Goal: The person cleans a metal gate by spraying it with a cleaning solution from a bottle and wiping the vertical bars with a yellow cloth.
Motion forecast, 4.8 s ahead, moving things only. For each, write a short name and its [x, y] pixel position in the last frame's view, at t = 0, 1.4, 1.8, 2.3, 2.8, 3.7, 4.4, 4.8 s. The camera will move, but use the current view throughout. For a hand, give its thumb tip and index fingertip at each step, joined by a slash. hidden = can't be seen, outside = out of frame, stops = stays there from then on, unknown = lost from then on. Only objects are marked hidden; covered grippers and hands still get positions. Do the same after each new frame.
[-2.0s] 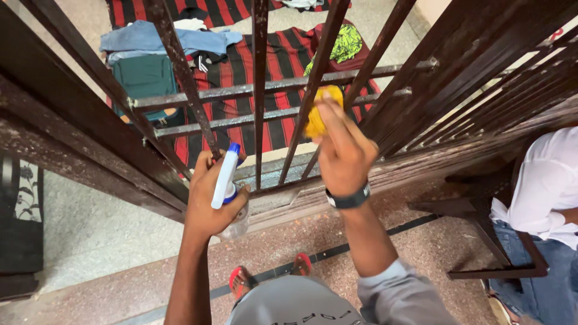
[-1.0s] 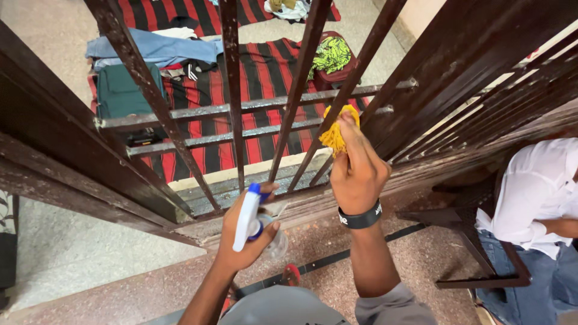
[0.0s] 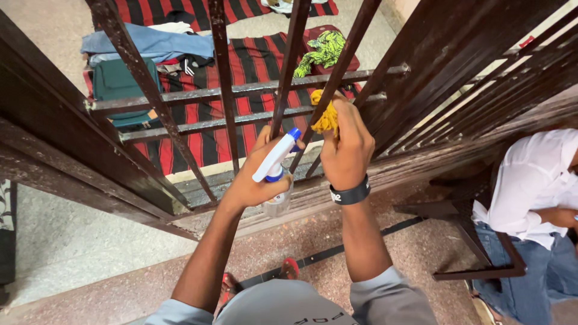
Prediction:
clear spray bottle with white and blue trigger: [275, 177] [273, 177] [273, 178] [274, 180] [273, 181] [238, 221] [231, 229] [229, 233]
yellow cloth: [324, 112] [328, 128] [309, 139] [316, 115] [306, 130] [272, 108] [264, 125] [259, 124]
left hand: [287, 180]/[298, 145] [284, 179]/[292, 143] [284, 178]/[291, 142] [285, 180]/[293, 145] [285, 181]/[291, 147] [256, 221]/[258, 183] [252, 230]/[251, 194] [251, 236]/[250, 196]
right hand: [336, 128]/[335, 100] [336, 145]/[340, 115] [315, 152]/[320, 127] [322, 118]/[328, 98] [310, 136]/[313, 118] [277, 114]/[282, 101] [264, 138]/[264, 115] [259, 131]/[261, 109]

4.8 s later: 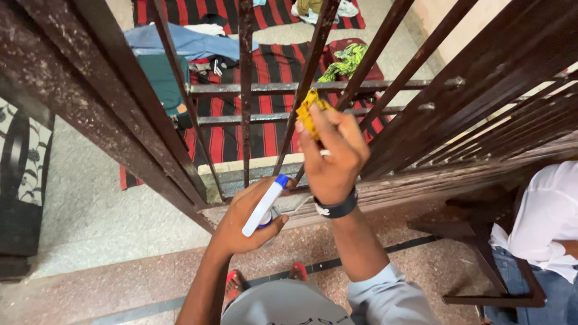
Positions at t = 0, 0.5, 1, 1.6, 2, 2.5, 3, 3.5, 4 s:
clear spray bottle with white and blue trigger: [265, 216] [256, 215] [252, 221] [255, 229] [248, 230] [252, 232] [252, 233] [246, 228] [238, 221]
yellow cloth: [310, 112] [313, 115] [302, 108] [295, 106] [299, 113] [304, 110] [298, 116] [252, 136] [259, 139]
left hand: [284, 220]/[287, 182] [276, 218]/[279, 181] [272, 224]/[275, 188] [273, 233]/[276, 196] [268, 234]/[273, 195] [271, 235]/[272, 198] [269, 238]/[274, 199] [264, 232]/[263, 203] [254, 223]/[256, 188]
right hand: [307, 119]/[316, 97] [301, 127]/[313, 106] [294, 119]/[292, 110] [291, 101]/[297, 91] [297, 112]/[302, 94] [295, 104]/[313, 98] [294, 111]/[303, 105] [251, 142]/[247, 128] [258, 146]/[258, 127]

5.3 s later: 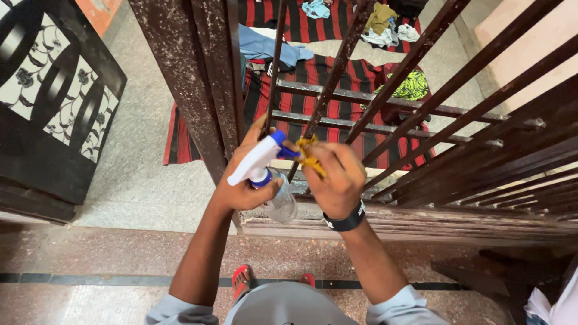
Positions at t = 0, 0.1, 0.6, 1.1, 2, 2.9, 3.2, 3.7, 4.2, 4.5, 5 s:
clear spray bottle with white and blue trigger: [265, 181] [259, 178] [259, 170] [258, 162] [255, 159] [257, 158] [258, 158] [258, 158] stops
yellow cloth: [309, 155] [314, 141] [293, 170] [283, 207] [285, 200] [293, 173] [290, 174] [290, 175] [296, 180] stops
left hand: [280, 184]/[293, 152] [274, 178]/[277, 128] [279, 168]/[285, 123] [276, 163]/[281, 115] [273, 158]/[277, 107] [274, 156]/[274, 102] [275, 157]/[279, 107] [273, 158]/[281, 111] [281, 154]/[282, 103] [280, 154]/[284, 108] [279, 153]/[282, 109]
right hand: [308, 158]/[312, 148] [313, 148]/[320, 136] [292, 173]/[295, 162] [286, 206]/[285, 197] [295, 202]/[290, 190] [285, 205]/[291, 183] [285, 199]/[292, 173] [295, 194]/[291, 174] [299, 195]/[296, 172] [295, 208]/[296, 181] [296, 205]/[296, 177]

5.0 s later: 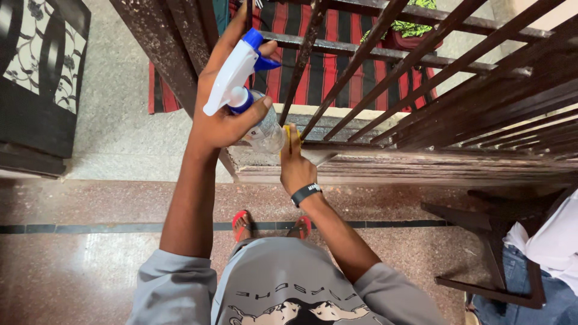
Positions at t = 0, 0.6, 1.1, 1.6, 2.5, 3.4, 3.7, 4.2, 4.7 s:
clear spray bottle with white and blue trigger: [247, 107] [241, 107] [240, 104] [237, 104] [240, 107] [243, 103] [244, 104] [243, 104] [255, 157]
yellow cloth: [290, 134] [293, 132] [294, 132] [294, 157] [312, 128] [307, 124] [310, 128] [308, 123] [310, 124]
left hand: [266, 102]/[266, 46] [261, 104]/[249, 30] [263, 101]/[253, 30] [252, 104]/[239, 29] [259, 104]/[236, 23] [258, 101]/[252, 33] [263, 100]/[242, 27] [259, 99]/[241, 24] [268, 155]/[245, 93]
right hand: [292, 161]/[290, 130] [282, 159]/[288, 125] [290, 153]/[286, 123] [298, 168]/[298, 146] [305, 163]/[313, 134] [314, 150]/[308, 126] [318, 156]/[312, 131] [315, 152]/[311, 123] [310, 149]/[310, 124]

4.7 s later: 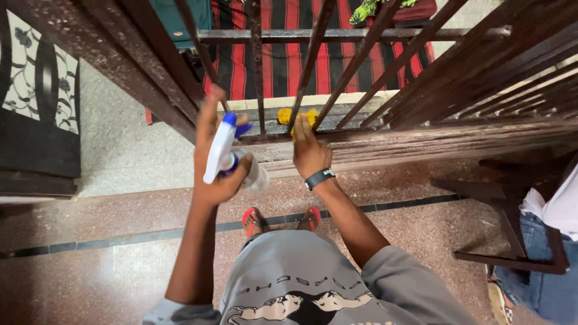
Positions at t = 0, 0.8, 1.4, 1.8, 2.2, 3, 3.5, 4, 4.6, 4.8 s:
clear spray bottle with white and blue trigger: [233, 162] [253, 194] [260, 196] [265, 191] [267, 194] [263, 199] [261, 197] [281, 197] [286, 197] [286, 196]
yellow cloth: [298, 118] [292, 121] [295, 122] [297, 121] [298, 121] [298, 123] [298, 132] [322, 123] [314, 124] [323, 134]
left hand: [246, 159]/[214, 98] [253, 180]/[270, 143] [267, 176]/[273, 156] [276, 169]/[281, 155] [278, 170]/[280, 159] [273, 175]/[274, 160] [268, 175]/[275, 157] [293, 179]/[305, 165] [298, 177]/[309, 163] [298, 177]/[306, 162]
right hand: [301, 144]/[299, 119] [296, 143]/[294, 121] [301, 137]/[298, 123] [305, 147]/[296, 122] [304, 157]/[296, 126] [306, 149]/[296, 124] [301, 155]/[296, 136] [321, 142]/[316, 118] [316, 144]/[309, 121] [316, 157]/[311, 129]

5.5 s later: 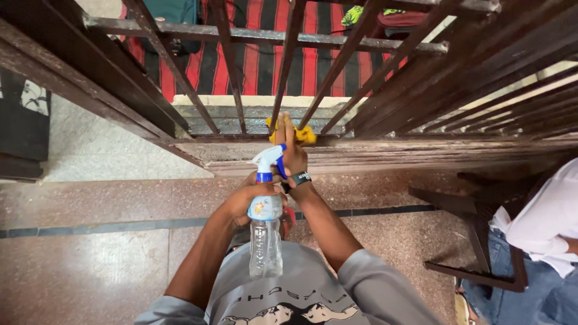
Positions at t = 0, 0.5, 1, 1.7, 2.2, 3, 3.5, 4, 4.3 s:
clear spray bottle with white and blue trigger: [266, 210] [260, 199] [251, 197] [262, 200] [267, 199] [269, 207] [275, 209] stops
yellow cloth: [294, 133] [299, 142] [296, 135] [323, 137] [318, 142] [306, 143] [334, 140] stops
left hand: [276, 191]/[287, 175] [277, 189]/[283, 167] [269, 188]/[278, 167] [280, 191]/[290, 172] [283, 188]/[290, 166] [285, 199]/[292, 174] [292, 202]/[302, 181] stops
right hand: [286, 143]/[282, 119] [291, 166]/[291, 130] [285, 165]/[295, 126] [310, 149]/[317, 126] [301, 164]/[313, 132] [300, 155]/[307, 131] [324, 155]/[330, 129] [331, 164]/[331, 134] [328, 156]/[329, 130]

